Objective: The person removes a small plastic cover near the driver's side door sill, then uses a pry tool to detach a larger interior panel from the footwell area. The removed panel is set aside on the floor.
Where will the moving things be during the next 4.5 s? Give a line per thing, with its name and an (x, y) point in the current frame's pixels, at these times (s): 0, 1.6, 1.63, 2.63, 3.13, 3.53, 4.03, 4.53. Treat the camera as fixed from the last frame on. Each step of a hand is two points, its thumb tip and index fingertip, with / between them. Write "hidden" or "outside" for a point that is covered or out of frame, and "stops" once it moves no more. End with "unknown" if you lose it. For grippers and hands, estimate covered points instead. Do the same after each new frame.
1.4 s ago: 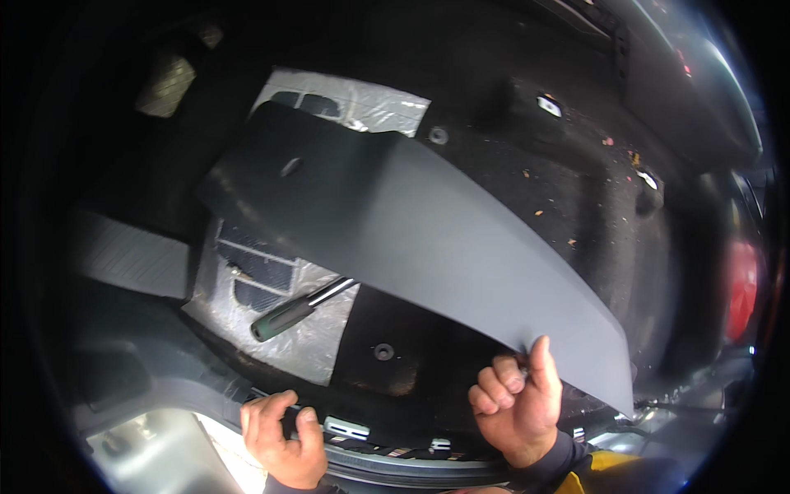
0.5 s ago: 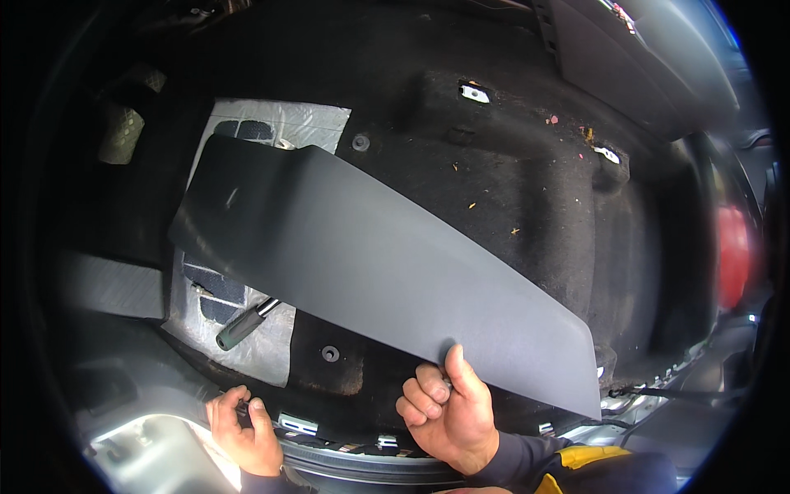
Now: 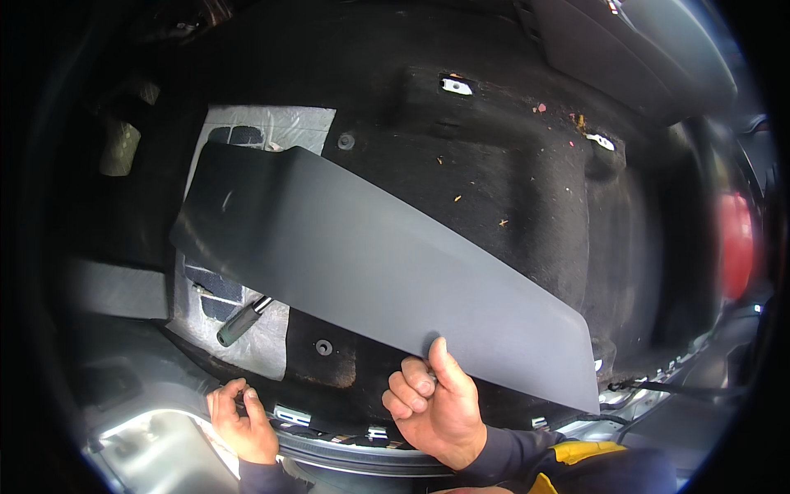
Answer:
large gray plastic trim panel: (368, 257) (382, 266) (381, 266) (382, 261) (411, 278) (402, 286) (450, 296) (460, 295)
left hand: (250, 397)/(244, 386) (246, 389)/(244, 381) (246, 389)/(244, 381) (248, 389)/(244, 380) (243, 387)/(240, 378) (240, 387)/(237, 376) (235, 384)/(230, 374) (233, 384)/(230, 373)
right hand: (446, 336)/(430, 380) (438, 335)/(428, 367) (439, 334)/(430, 370) (450, 328)/(444, 379) (439, 337)/(431, 375) (436, 336)/(426, 369) stops

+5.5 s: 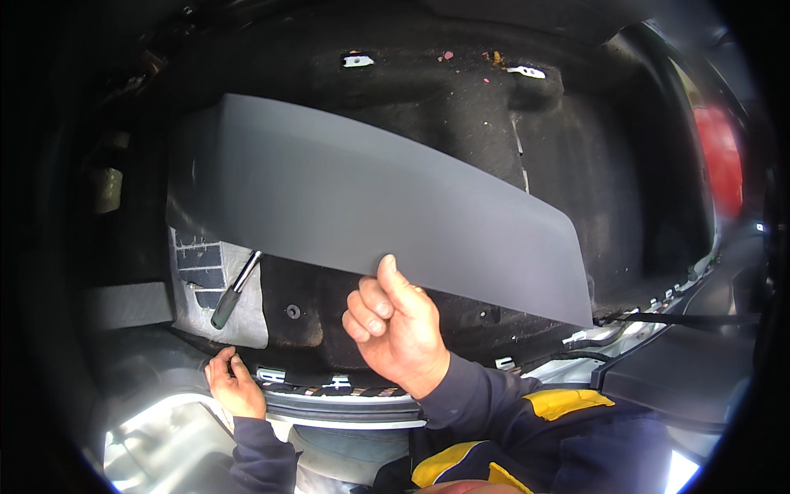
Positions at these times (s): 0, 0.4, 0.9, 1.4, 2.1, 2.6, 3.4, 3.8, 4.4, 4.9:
large gray plastic trim panel: (377, 204) (357, 204) (359, 218) (342, 227) (323, 223) (319, 209) (344, 142) (384, 159) (379, 135) (323, 166)
small metal socket: hidden hidden hidden (376, 304) (376, 306) (379, 298) (435, 261) (423, 262) (461, 232) (406, 247)
right hand: (392, 253)/(388, 296) (392, 247)/(381, 281) (381, 249)/(377, 275) (376, 252)/(372, 273) (373, 257)/(362, 264) (377, 250)/(356, 256) (452, 211)/(417, 203) (447, 210)/(405, 213) (490, 187)/(447, 188) (416, 196)/(382, 206)

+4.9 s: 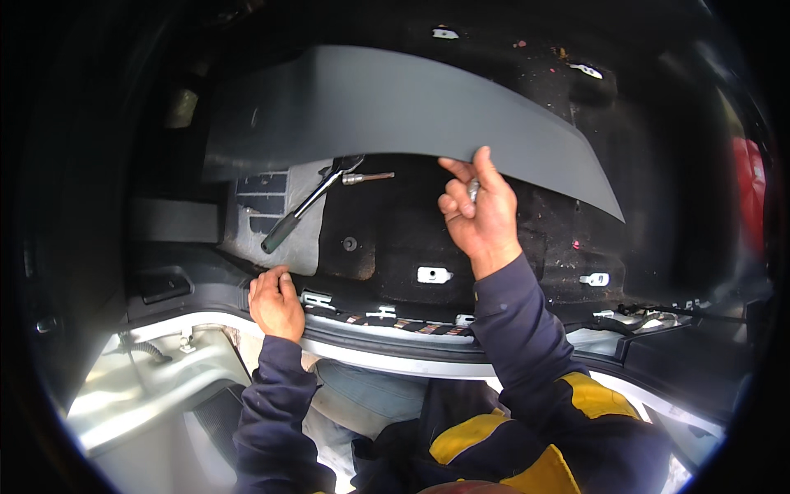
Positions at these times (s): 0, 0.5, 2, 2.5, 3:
large gray plastic trim panel: (413, 109) (425, 128) (423, 132) (442, 126) (438, 124)
right hand: (489, 147)/(458, 151) (441, 166)/(427, 173) (457, 159)/(444, 171) (479, 149)/(445, 158) (481, 144)/(457, 154)

